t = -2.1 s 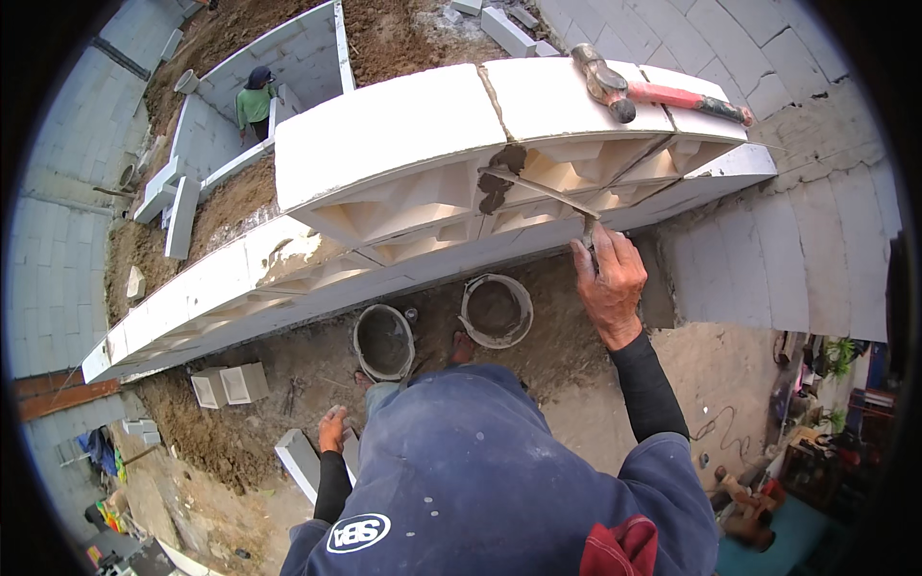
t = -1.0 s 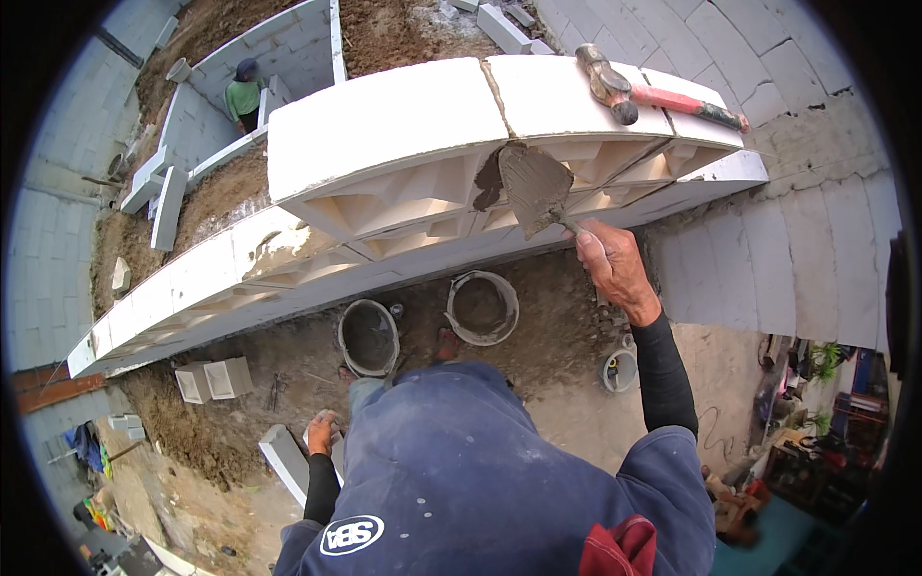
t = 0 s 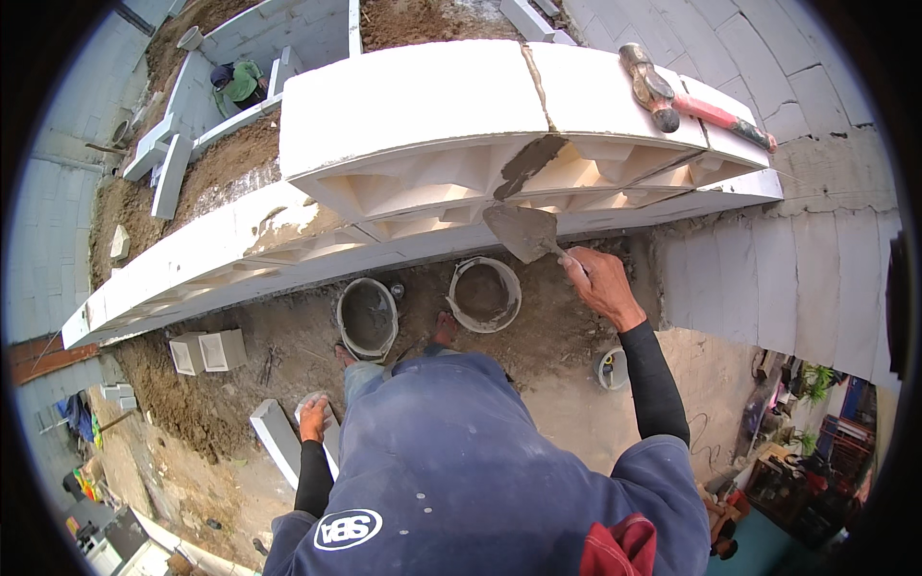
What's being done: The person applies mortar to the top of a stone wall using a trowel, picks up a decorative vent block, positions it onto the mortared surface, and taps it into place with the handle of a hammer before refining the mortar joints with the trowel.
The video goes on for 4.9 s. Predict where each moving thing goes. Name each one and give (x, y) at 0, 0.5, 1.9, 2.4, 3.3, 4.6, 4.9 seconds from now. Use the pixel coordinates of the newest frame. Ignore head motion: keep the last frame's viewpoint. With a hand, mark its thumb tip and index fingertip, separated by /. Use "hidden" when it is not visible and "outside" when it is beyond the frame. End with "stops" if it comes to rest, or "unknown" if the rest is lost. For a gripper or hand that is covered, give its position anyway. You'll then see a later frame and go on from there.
pointed metal trowel with wooden handle: (533, 239) (566, 189) (273, 281) (304, 274) (441, 299) (435, 224) (427, 211)
left hand: (324, 395)/(316, 395) (324, 380)/(320, 377) (255, 407)/(258, 401) (243, 406)/(245, 402) (230, 381)/(232, 375) (218, 358)/(221, 358) (220, 370)/(221, 362)
right hand: (571, 261)/(571, 258) (611, 232)/(615, 230) (288, 330)/(289, 325) (306, 321)/(312, 319) (394, 330)/(396, 327) (411, 251)/(386, 242) (404, 243)/(372, 237)

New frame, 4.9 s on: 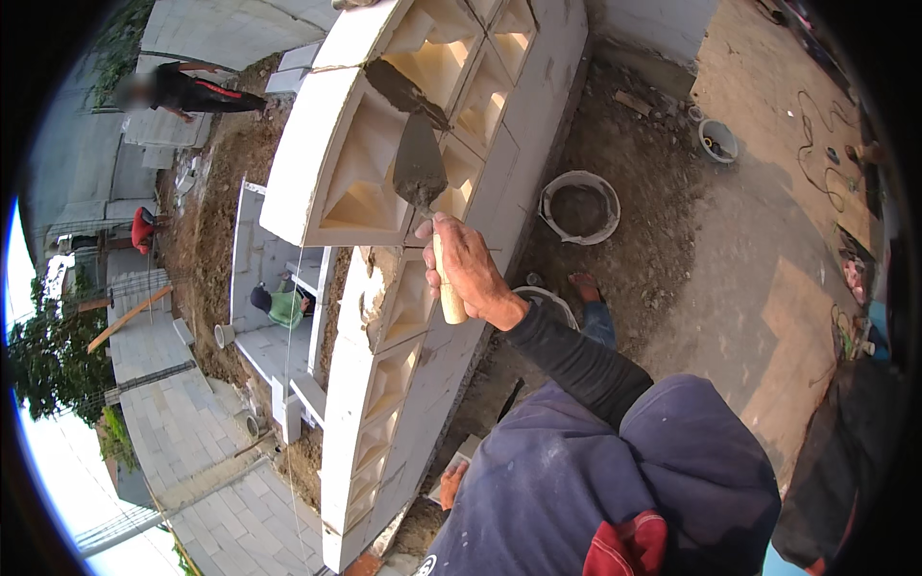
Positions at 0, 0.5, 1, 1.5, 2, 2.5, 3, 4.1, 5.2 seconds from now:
pointed metal trowel with wooden handle: (424, 187) (391, 165) (433, 145) (441, 148) (467, 152) (446, 162) (461, 180) (516, 165) (642, 161)
left hand: (467, 468)/(464, 463) (476, 466)/(473, 457) (477, 459)/(478, 462) (480, 454)/(476, 450) (485, 448)/(486, 447) (483, 445)/(484, 446) (492, 447)/(484, 440) (459, 412)/(455, 401) (422, 249)/(391, 234)
right hand: (437, 218)/(421, 241) (423, 203)/(403, 226) (455, 181)/(438, 203) (452, 176)/(436, 199) (474, 187)/(460, 203) (453, 187)/(437, 204) (473, 206)/(459, 222) (532, 196)/(516, 207) (642, 219)/(653, 205)

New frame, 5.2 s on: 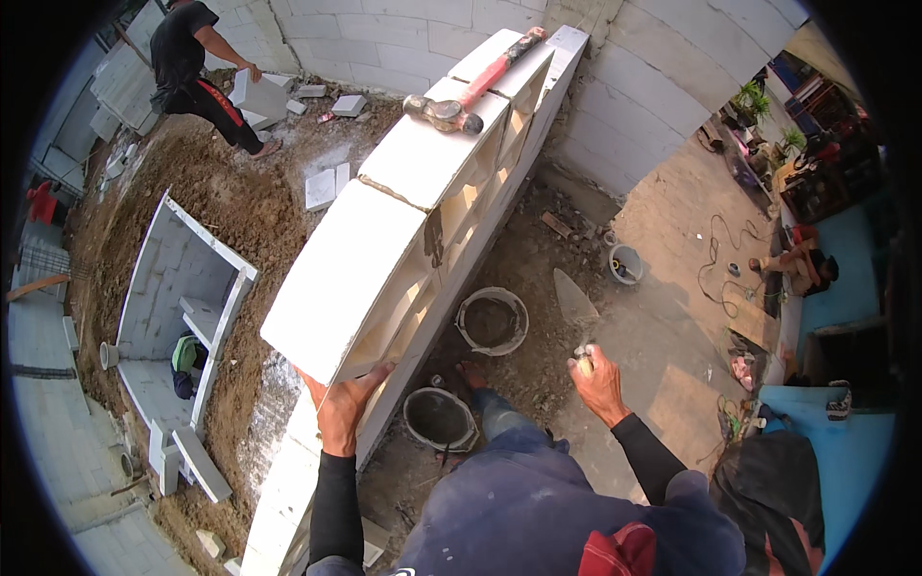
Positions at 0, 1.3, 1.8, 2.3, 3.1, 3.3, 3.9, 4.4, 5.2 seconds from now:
pointed metal trowel with wooden handle: (579, 312) (288, 211) (303, 213) (413, 189) (433, 176) (437, 160) (503, 73) (655, 160) (394, 404)
left hand: (384, 368)/(354, 346) (385, 374)/(346, 340) (377, 376)/(351, 343) (378, 366)/(352, 349) (372, 375)/(364, 371) (375, 383)/(361, 370) (370, 377)/(371, 376) (385, 370)/(352, 349) (380, 517)/(375, 511)
right hand: (570, 360)/(580, 348) (305, 220)/(319, 211) (321, 209)/(329, 197) (394, 160)/(418, 145) (414, 134)/(425, 126) (417, 107)/(424, 98) (464, 21)/(483, 8) (651, 166)/(682, 172) (411, 436)/(415, 421)

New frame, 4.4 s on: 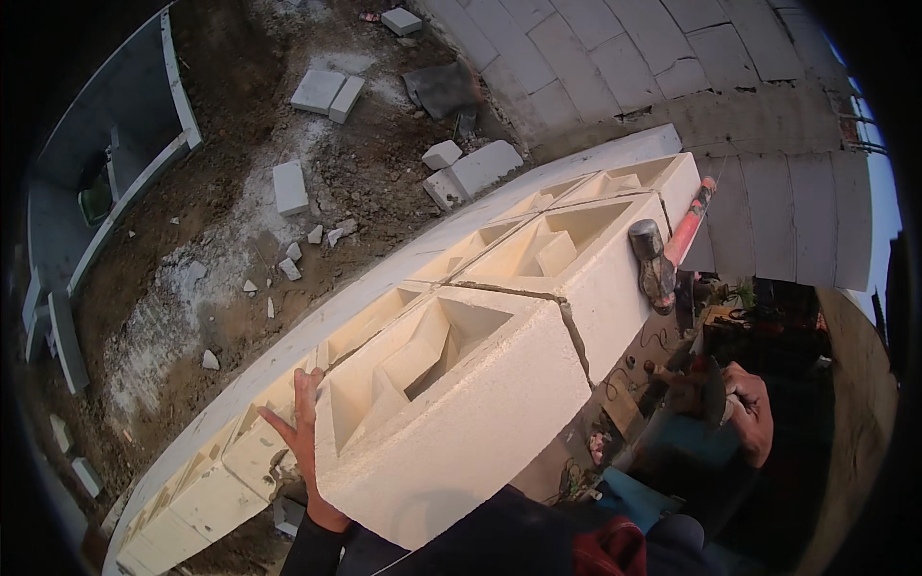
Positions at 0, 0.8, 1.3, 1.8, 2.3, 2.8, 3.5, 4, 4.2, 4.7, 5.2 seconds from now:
pointed metal trowel with wooden handle: (716, 392) (341, 437) (428, 419) (436, 355) (399, 444) (268, 529) (275, 515) (307, 448) (310, 444) (338, 490) (462, 389)
left hand: (358, 417)/(318, 374) (269, 507)/(262, 497) (300, 548)/(300, 551) (295, 547)/(292, 547) (342, 507)/(335, 503) (411, 534)/(410, 531) (397, 537)/(395, 535) (410, 535)/(410, 532) (409, 537)/(409, 533) (420, 525)/(415, 522) (419, 530)/(406, 528)
right hand: (716, 404)/(721, 406) (348, 468)/(358, 458) (434, 451)/(441, 439) (436, 366)/(437, 375) (437, 455)/(425, 453) (271, 535)/(260, 532) (276, 517)/(261, 524) (286, 462)/(273, 474) (290, 455)/(275, 468) (355, 500)/(335, 481) (466, 398)/(467, 393)

